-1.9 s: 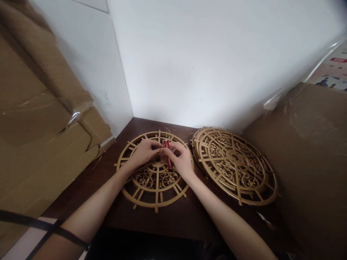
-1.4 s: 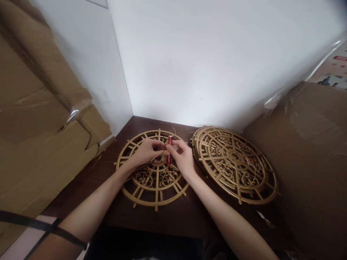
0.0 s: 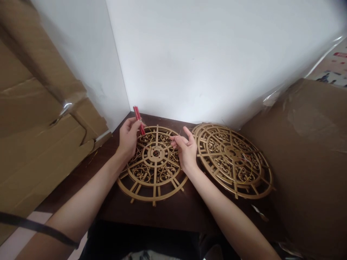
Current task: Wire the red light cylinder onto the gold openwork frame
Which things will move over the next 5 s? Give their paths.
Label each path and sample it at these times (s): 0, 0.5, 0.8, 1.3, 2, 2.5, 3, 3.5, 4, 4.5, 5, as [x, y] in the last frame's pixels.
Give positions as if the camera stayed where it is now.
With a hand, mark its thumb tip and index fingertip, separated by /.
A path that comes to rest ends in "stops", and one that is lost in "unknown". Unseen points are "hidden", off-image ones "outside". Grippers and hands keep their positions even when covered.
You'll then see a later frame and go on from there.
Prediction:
red cylinder (two batteries end to end): [139, 121] [121, 121] [147, 127] [157, 134] [157, 135] [157, 136] [162, 139] [162, 141] [162, 141] [161, 142] [155, 149]
left hand: [141, 122]/[141, 121] [129, 119]/[124, 118] [150, 125]/[153, 124] [165, 139]/[161, 134] [166, 141]/[162, 134] [166, 141]/[162, 135] [165, 140]/[170, 132] [166, 143]/[172, 134] [166, 143]/[169, 134] [166, 144]/[170, 138] [162, 138]/[162, 132]
right hand: [177, 137]/[185, 127] [177, 136]/[176, 134] [183, 134]/[180, 132] [167, 143]/[165, 142] [168, 142]/[166, 143] [166, 143]/[166, 142] [174, 139]/[173, 140] [173, 139]/[172, 141] [172, 140]/[171, 141] [172, 140]/[170, 142] [180, 137]/[174, 139]

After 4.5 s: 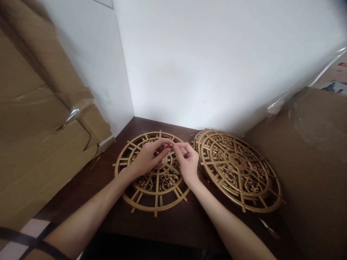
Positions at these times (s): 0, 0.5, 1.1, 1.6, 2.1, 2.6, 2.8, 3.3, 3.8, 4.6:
red cylinder (two batteries end to end): [164, 149] [158, 156] [156, 149] stops
left hand: [169, 151]/[174, 145] [166, 144]/[166, 139] [161, 136]/[160, 134] [159, 134]/[156, 133] stops
right hand: [176, 147]/[174, 148] [184, 144]/[177, 146] [173, 150]/[168, 148] [166, 155]/[163, 155] [158, 163]/[159, 165] [157, 164]/[159, 167] [159, 164]/[159, 167] [159, 166]/[163, 172] [159, 165]/[163, 173] [159, 164]/[160, 169]

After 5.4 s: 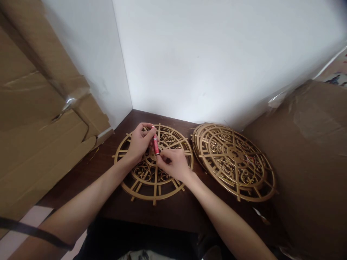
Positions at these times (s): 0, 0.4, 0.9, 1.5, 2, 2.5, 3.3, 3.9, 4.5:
left hand: [157, 129]/[153, 128] [159, 130]/[155, 129] [162, 131]/[157, 131] [163, 133]/[159, 131] stops
right hand: [159, 157]/[163, 164] [158, 158]/[160, 154] [160, 160]/[154, 160] [161, 161]/[154, 161] stops

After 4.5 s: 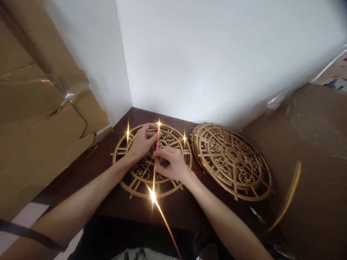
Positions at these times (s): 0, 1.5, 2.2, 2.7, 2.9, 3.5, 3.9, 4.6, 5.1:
red cylinder (two batteries end to end): [158, 143] [155, 142] [150, 138] [149, 136] [149, 135] [144, 132] [138, 130] [140, 132] [149, 130]
left hand: [163, 133]/[159, 131] [159, 129]/[156, 129] [154, 124]/[151, 124] [151, 124]/[149, 123] [151, 123]/[149, 122] [142, 120]/[139, 119] [136, 118]/[135, 119] [142, 119]/[138, 121] [159, 131]/[149, 127]
right hand: [160, 161]/[153, 162] [158, 157]/[152, 149] [169, 140]/[170, 145] [157, 152]/[158, 155] [156, 153]/[158, 156] [160, 148]/[159, 152] [162, 147]/[160, 149] [166, 144]/[163, 145] [165, 144]/[163, 146]

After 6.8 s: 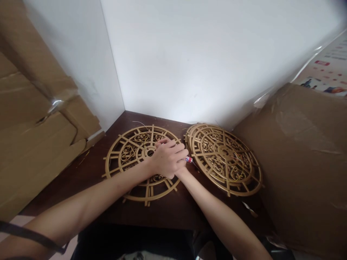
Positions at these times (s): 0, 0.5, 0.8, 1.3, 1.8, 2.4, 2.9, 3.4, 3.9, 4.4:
red cylinder (two batteries end to end): hidden hidden [185, 156] [151, 127] [152, 130] [151, 133] [151, 133] [151, 134] [151, 135] [151, 143]

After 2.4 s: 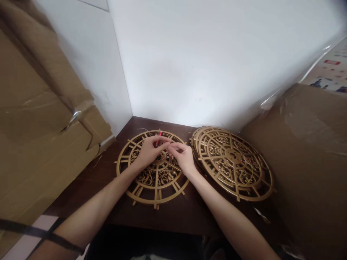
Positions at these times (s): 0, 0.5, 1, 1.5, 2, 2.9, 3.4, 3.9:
red cylinder (two batteries end to end): [159, 137] [158, 138] [158, 138] [158, 139] [159, 147] [156, 160] stops
left hand: [170, 143]/[171, 142] [170, 143]/[170, 141] [170, 143]/[170, 141] [171, 143]/[170, 143] [165, 137]/[170, 134] [171, 144]/[172, 142] stops

